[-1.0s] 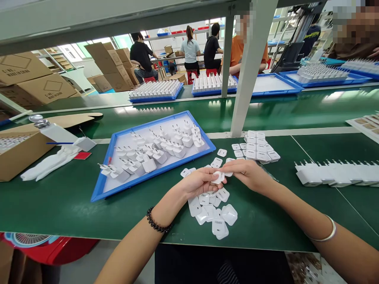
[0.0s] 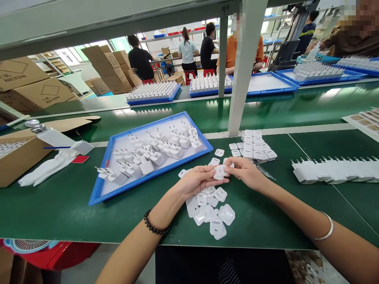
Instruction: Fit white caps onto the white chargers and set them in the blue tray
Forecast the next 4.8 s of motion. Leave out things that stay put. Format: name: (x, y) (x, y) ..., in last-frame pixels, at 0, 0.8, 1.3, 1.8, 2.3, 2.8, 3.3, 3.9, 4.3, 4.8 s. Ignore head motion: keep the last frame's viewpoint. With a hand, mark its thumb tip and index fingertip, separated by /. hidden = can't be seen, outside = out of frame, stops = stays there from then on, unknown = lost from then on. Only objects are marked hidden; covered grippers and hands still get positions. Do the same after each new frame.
white square plastic cap: (220, 172) (219, 173) (232, 164) (231, 173) (231, 175) (230, 175) (230, 174) (226, 177) (226, 175) (222, 180)
left hand: (217, 172)/(227, 169) (219, 172)/(226, 170) (215, 166)/(220, 163) (214, 165)/(216, 160) (213, 165)/(216, 160) (219, 170)/(222, 166) (216, 167)/(219, 162) (221, 200)/(221, 184) (222, 203)/(222, 191) (224, 186)/(222, 180)
right hand: (223, 167)/(229, 172) (221, 180)/(217, 169) (230, 171)/(229, 164) (232, 178)/(231, 172) (232, 180)/(230, 172) (234, 178)/(233, 174) (233, 179)/(233, 174) (228, 179)/(227, 177) (224, 178)/(231, 181) (222, 182)/(230, 179)

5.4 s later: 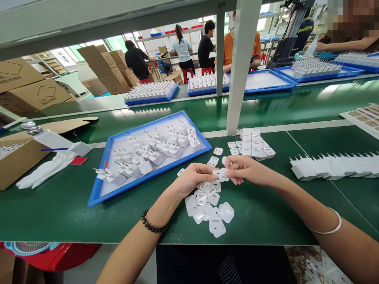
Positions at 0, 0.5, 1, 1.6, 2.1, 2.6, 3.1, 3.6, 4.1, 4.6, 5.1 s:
white square plastic cap: (221, 174) (220, 174) (220, 176) (217, 176) (218, 179) (207, 162) (213, 170) (217, 175) (215, 175) (215, 172) (215, 168)
glossy white square cap: (226, 211) (226, 211) (226, 211) (226, 211) (226, 211) (226, 211) (227, 189) (229, 166) (225, 170) (222, 169) (222, 167)
left hand: (219, 179)/(222, 173) (222, 178)/(218, 171) (218, 170)/(221, 167) (223, 173)/(227, 165) (222, 176)/(226, 171) (207, 158)/(210, 156) (217, 168)/(220, 165) (219, 171)/(227, 172) (214, 169)/(224, 170) (214, 167)/(224, 167) (214, 169)/(220, 159)
right hand: (223, 175)/(230, 174) (220, 176)/(225, 175) (220, 176)/(223, 177) (218, 174)/(216, 168) (218, 178)/(222, 180) (227, 222)/(224, 206) (226, 193)/(229, 195) (224, 169)/(224, 170) (226, 173)/(220, 179) (227, 168)/(217, 172) (225, 169)/(218, 167)

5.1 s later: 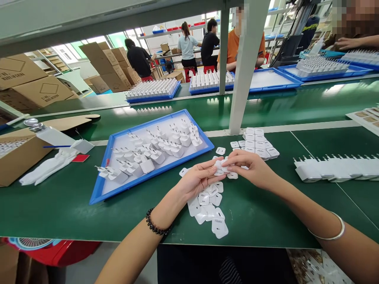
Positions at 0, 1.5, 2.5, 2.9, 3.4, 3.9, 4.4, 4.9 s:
white square plastic cap: (219, 168) (224, 169) (215, 165) (218, 168) (220, 168) (218, 166) (220, 168) (214, 162)
glossy white square cap: (225, 166) (232, 180) (230, 165) hidden hidden hidden hidden hidden
left hand: (217, 169)/(223, 159) (222, 168)/(226, 160) (214, 164)/(217, 157) (216, 165)/(222, 161) (216, 166)/(222, 159) (215, 165)/(223, 160) (217, 167)/(225, 162) (211, 162)/(215, 152)
right hand: (228, 169)/(221, 167) (220, 177)/(230, 183) (227, 166)/(229, 163) (230, 164)/(225, 170) (232, 166)/(222, 168) (224, 171)/(219, 171) (223, 171)/(216, 166) (223, 172)/(220, 168)

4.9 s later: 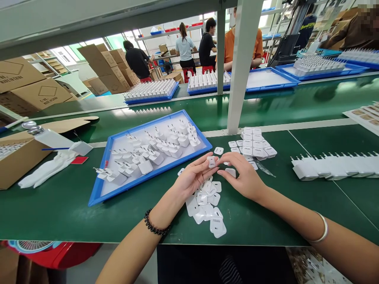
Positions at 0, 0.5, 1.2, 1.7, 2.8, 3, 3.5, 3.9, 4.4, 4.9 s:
white square plastic cap: (211, 162) (208, 160) (215, 166) (215, 165) (219, 170) (220, 170) (227, 156) (218, 170) (219, 173) (220, 173)
white square plastic cap: hidden (218, 178) (225, 165) (224, 163) hidden hidden hidden hidden hidden hidden
left hand: (209, 162)/(213, 153) (207, 160)/(209, 152) (211, 164)/(219, 160) (212, 166)/(220, 162) (218, 170)/(222, 167) (219, 172)/(224, 166) (213, 170)/(216, 163) (206, 170)/(212, 159) (214, 168)/(217, 161) (213, 166)/(213, 170)
right hand: (220, 172)/(217, 168) (218, 178)/(219, 182) (228, 164)/(215, 161) (226, 162)/(219, 157) (221, 174)/(218, 169) (221, 175)/(219, 169) (225, 161)/(226, 155) (219, 175)/(217, 169) (219, 173)/(218, 166) (227, 158)/(225, 159)

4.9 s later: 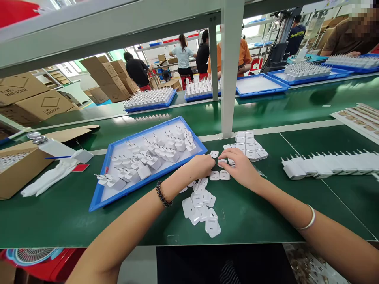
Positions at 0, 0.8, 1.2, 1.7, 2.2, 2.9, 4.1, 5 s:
white square plastic cap: hidden hidden (210, 164) (213, 163) (212, 170) (213, 168) (206, 162) (211, 176)
left hand: (208, 169)/(208, 173) (203, 163)/(210, 162) (214, 168)/(211, 166) (213, 165)/(212, 166) (214, 171)/(212, 174) (211, 168)/(220, 165) (206, 160)/(211, 157) (212, 179)/(219, 174)
right hand: (221, 161)/(218, 162) (221, 161)/(218, 164) (215, 166)/(215, 167) (216, 164)/(220, 167) (215, 171)/(218, 173) (224, 166)/(216, 170) (216, 169)/(210, 172) (213, 175)/(213, 174)

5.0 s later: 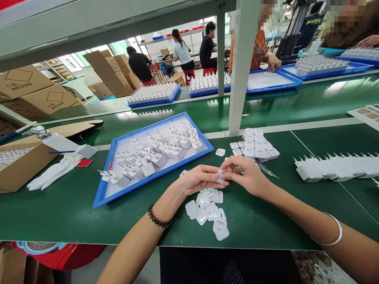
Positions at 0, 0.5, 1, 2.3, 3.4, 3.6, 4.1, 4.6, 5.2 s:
white square plastic cap: (221, 176) (206, 157) (210, 160) (208, 155) (206, 153) (207, 154) (209, 154) (222, 162) (221, 163)
white square plastic cap: hidden hidden hidden (211, 187) (211, 187) (212, 186) (221, 165) (224, 162) (224, 163)
left hand: (221, 178)/(228, 173) (209, 159)/(210, 150) (211, 162)/(214, 153) (208, 156)/(211, 151) (205, 153)/(207, 146) (206, 153)/(209, 147) (210, 156)/(212, 148) (224, 167)/(226, 156) (221, 168)/(226, 158)
right hand: (221, 174)/(221, 174) (207, 201)/(205, 195) (209, 195)/(214, 194) (208, 192)/(208, 188) (216, 180)/(218, 179) (214, 191)/(210, 183) (220, 167)/(224, 170) (221, 166)/(222, 172) (218, 165)/(221, 180)

